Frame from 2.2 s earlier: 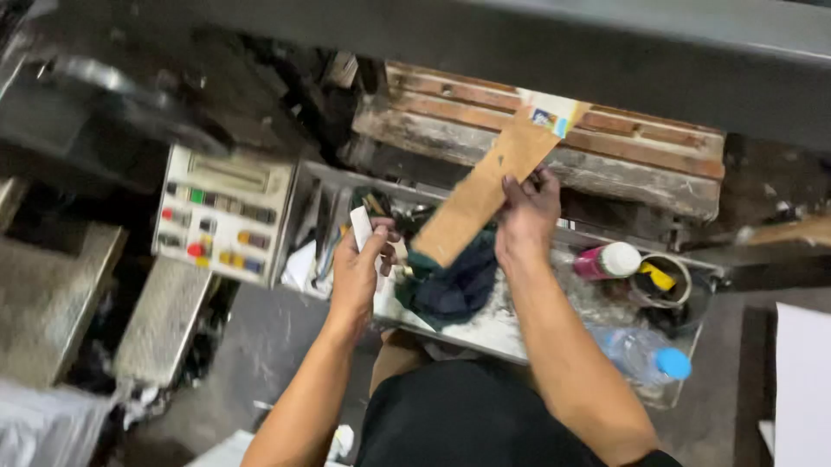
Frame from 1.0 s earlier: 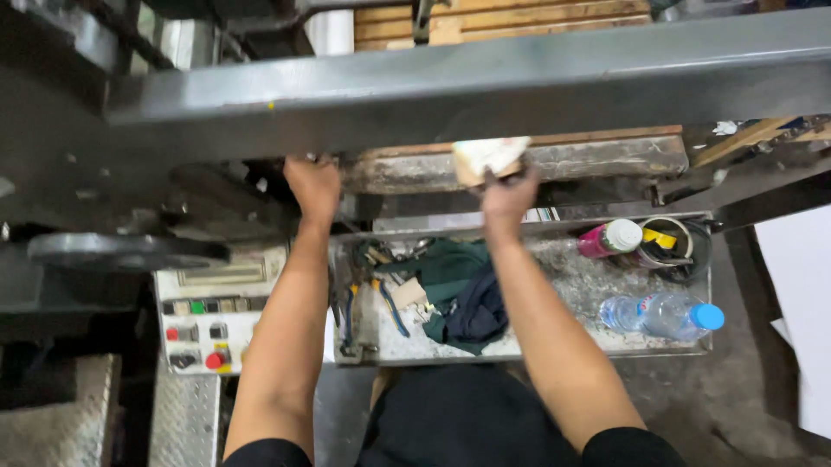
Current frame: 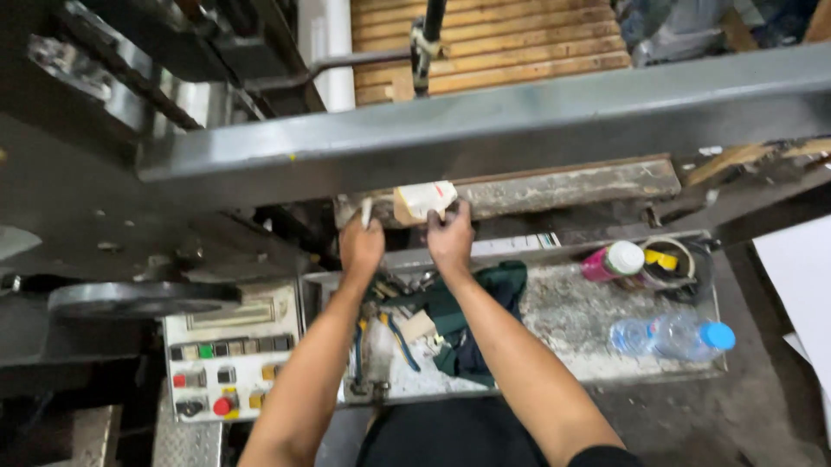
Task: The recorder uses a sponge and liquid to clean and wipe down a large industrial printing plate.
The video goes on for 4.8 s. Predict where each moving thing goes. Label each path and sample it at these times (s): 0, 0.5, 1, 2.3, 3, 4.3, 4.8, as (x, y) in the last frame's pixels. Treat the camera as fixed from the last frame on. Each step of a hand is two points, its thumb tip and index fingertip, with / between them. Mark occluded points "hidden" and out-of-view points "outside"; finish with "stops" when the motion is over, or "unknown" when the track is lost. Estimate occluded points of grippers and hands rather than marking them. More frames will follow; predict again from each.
brown cardboard strip: (419, 198) (400, 206) (390, 211) (379, 130) hidden hidden hidden
small folded white paper: (366, 211) (348, 237) (350, 243) (342, 243) (333, 239) (415, 211) (410, 206)
left hand: (375, 220)/(371, 207) (342, 207)/(348, 202) (343, 210)/(345, 208) (325, 202)/(335, 204) (317, 195)/(324, 202) (339, 221)/(346, 216) (339, 216)/(347, 211)
right hand: (431, 211)/(445, 203) (404, 210)/(418, 201) (401, 208)/(419, 193) (399, 212)/(396, 219) (372, 215)/(374, 205) (441, 205)/(437, 200) (435, 194)/(436, 186)

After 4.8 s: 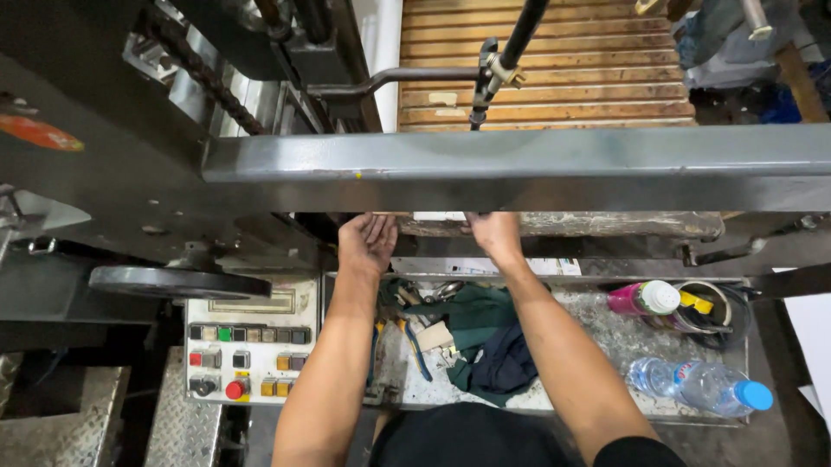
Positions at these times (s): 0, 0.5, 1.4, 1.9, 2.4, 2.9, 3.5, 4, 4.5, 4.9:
small folded white paper: (440, 215) hidden hidden hidden hidden hidden hidden hidden (407, 182) (407, 182)
left hand: (366, 216)/(374, 211) (366, 214)/(375, 212) (363, 213)/(375, 213) (368, 216)/(378, 214) (362, 211)/(371, 206) (357, 213)/(366, 213) (364, 222)/(375, 220) (362, 224)/(379, 209) (375, 277)/(378, 252) (386, 419)/(385, 390)
right hand: (468, 206)/(469, 198) (485, 213)/(481, 200) (437, 225)/(443, 211) (418, 216)/(408, 198) (425, 224)/(433, 209) (422, 238)/(423, 223) (418, 217)/(425, 207) (438, 264)/(449, 225) (530, 365)/(547, 332) (604, 432)/(616, 397)

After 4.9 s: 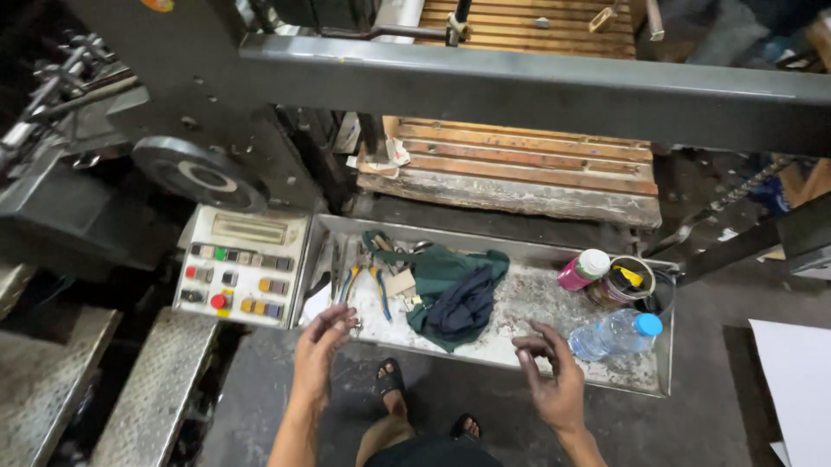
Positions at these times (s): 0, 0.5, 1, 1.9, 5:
left hand: (340, 325)/(345, 307) (323, 342)/(328, 326) (244, 353)/(252, 336) (243, 380)/(246, 368) (225, 370)/(225, 363)
right hand: (523, 353)/(535, 322) (497, 355)/(500, 330) (369, 220)/(364, 201) (344, 162)/(349, 160) unknown

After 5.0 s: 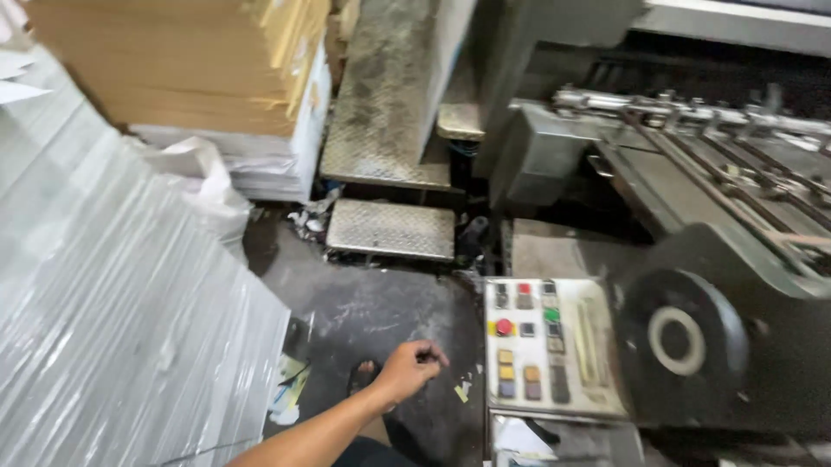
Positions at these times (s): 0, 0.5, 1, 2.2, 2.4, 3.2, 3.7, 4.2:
left hand: (438, 366)/(444, 363) (336, 223)/(345, 225) (302, 121)/(328, 140) outside outside outside outside outside

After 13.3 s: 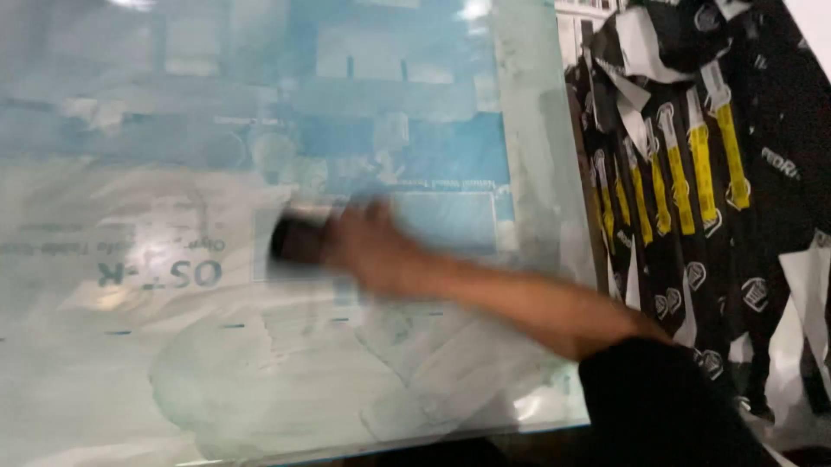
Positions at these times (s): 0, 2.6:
black sponge: (304, 240) (423, 150)
left hand: (50, 437)/(55, 434) outside/(10, 446)
right hand: (377, 235)/(356, 233) (421, 185)/(425, 160)

